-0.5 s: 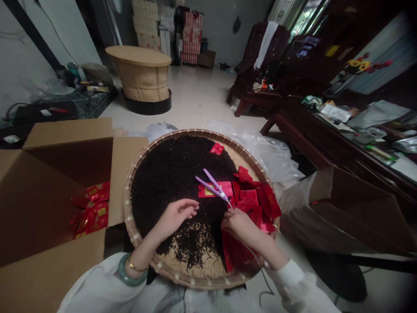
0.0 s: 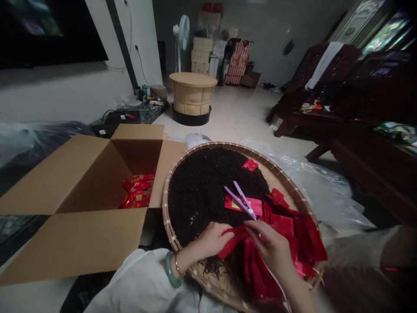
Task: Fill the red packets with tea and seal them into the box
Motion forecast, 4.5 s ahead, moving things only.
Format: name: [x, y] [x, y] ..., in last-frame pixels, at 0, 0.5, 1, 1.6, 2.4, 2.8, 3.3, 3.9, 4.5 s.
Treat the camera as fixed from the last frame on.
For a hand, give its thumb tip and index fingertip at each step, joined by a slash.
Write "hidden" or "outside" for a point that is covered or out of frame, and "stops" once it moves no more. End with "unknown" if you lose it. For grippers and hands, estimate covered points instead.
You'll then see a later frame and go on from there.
red tea packet with gold label: [232, 241] [224, 238] [218, 240] [226, 226] [204, 230] [198, 229] [210, 223] [210, 230] [210, 234]
left hand: [232, 234]/[234, 242] [227, 231]/[232, 233] [228, 226]/[234, 232] [229, 231]/[240, 225] [214, 209]/[217, 229] [211, 212]/[215, 221] [215, 217]/[223, 218] [217, 222]/[223, 210] [220, 230]/[225, 224]
right hand: [248, 231]/[243, 224] [238, 237]/[236, 224] [245, 235]/[239, 233] [232, 224]/[234, 209] [221, 215]/[219, 219] [214, 218]/[212, 222] [206, 226]/[210, 238] [211, 229]/[211, 243] [217, 228]/[229, 249]

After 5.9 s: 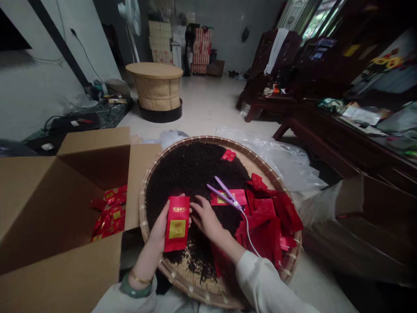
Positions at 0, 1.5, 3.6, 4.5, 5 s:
red tea packet with gold label: [177, 224] [187, 240] [190, 200] [194, 199] [191, 203]
left hand: [174, 200]/[186, 197] [189, 223]/[190, 223] [195, 201]/[196, 197] [191, 200]/[192, 200] [190, 208]/[195, 195]
right hand: [194, 218]/[187, 205] [210, 190]/[203, 190] unknown

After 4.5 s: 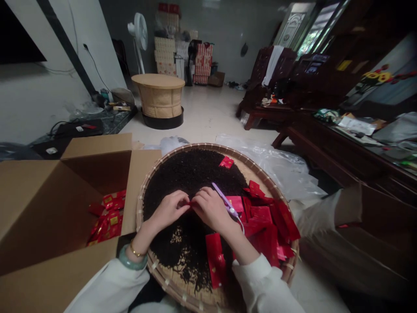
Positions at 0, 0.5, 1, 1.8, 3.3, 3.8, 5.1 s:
red tea packet with gold label: [190, 204] [188, 209] [191, 212] [185, 208] [187, 210] [191, 213] [195, 215]
left hand: [188, 205]/[189, 206] [187, 213]/[192, 201] [194, 217]/[197, 207] [182, 209]/[186, 208] [186, 209]/[189, 211] [189, 210]/[192, 211] [202, 206]/[202, 201]
right hand: [194, 205]/[191, 203] [194, 210]/[192, 211] [194, 200]/[199, 211] [191, 209]/[188, 206] [201, 201]/[196, 198] [194, 212]/[194, 208] [199, 197]/[201, 202]

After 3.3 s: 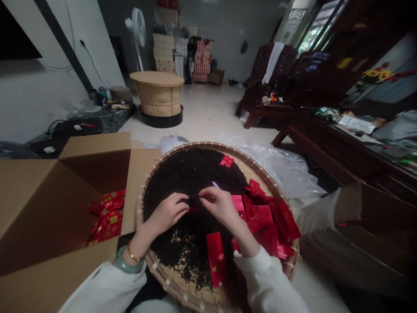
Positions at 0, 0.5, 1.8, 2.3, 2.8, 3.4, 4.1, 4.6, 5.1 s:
red tea packet with gold label: [188, 210] [192, 213] [196, 215] [197, 209] [194, 205] [195, 209] [196, 208] [195, 207] [189, 205]
left hand: [186, 208]/[189, 210] [189, 210]/[192, 210] [202, 206]/[202, 200] [200, 225]/[206, 204] [193, 213]/[202, 201] [199, 217]/[202, 203] [198, 210]/[203, 205] [188, 204]/[200, 205] [180, 187]/[200, 202]
right hand: [202, 200]/[197, 198] [194, 211]/[194, 207] [200, 197]/[202, 202] [208, 203]/[207, 207] [203, 210]/[198, 210] [205, 215]/[199, 217] [203, 209]/[200, 209] [203, 199]/[199, 197] [199, 199]/[200, 185]

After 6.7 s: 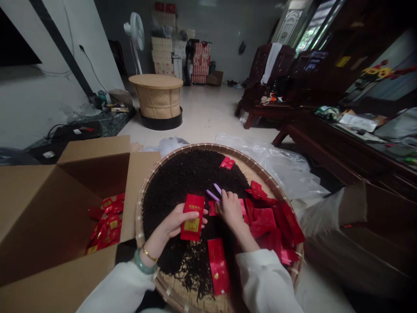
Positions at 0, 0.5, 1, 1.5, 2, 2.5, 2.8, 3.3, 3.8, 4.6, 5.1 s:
red tea packet with gold label: [192, 218] [194, 221] [192, 220] [194, 221] [195, 230] [196, 232] [197, 225] [194, 219] [194, 224] stops
purple corded heat sealer: [220, 197] [213, 202] [216, 205] [218, 208] [208, 211] [206, 210] [210, 203] [215, 196] [207, 200] stops
left hand: [201, 214]/[203, 208] [203, 218]/[205, 210] [201, 215]/[202, 210] [203, 218]/[205, 212] [207, 232]/[209, 220] [207, 232]/[209, 221] [194, 202]/[208, 214] [193, 199]/[207, 212] [196, 201]/[207, 215] stops
right hand: [219, 201]/[221, 190] [214, 206]/[209, 194] unknown

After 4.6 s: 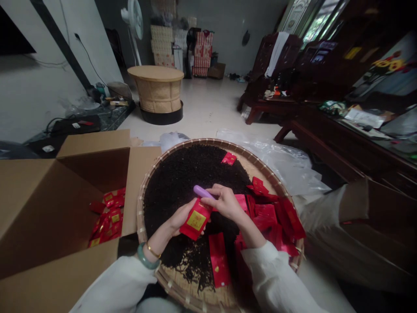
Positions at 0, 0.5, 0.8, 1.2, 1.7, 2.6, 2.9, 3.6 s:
purple corded heat sealer: [208, 196] [209, 196] [209, 196] [208, 196] [222, 185] [237, 195] stops
left hand: [197, 196]/[209, 210] [197, 197]/[209, 209] [197, 198]/[209, 211] [197, 198]/[208, 213] [196, 196]/[209, 212] [201, 201]/[200, 200] [200, 203]/[198, 207] [199, 199]/[197, 205]
right hand: [200, 199]/[199, 196] [201, 199]/[199, 197] [201, 200]/[200, 198] [201, 200]/[200, 198] [216, 188]/[216, 184] [203, 200]/[207, 207] [200, 203]/[200, 206] [205, 201]/[204, 204]

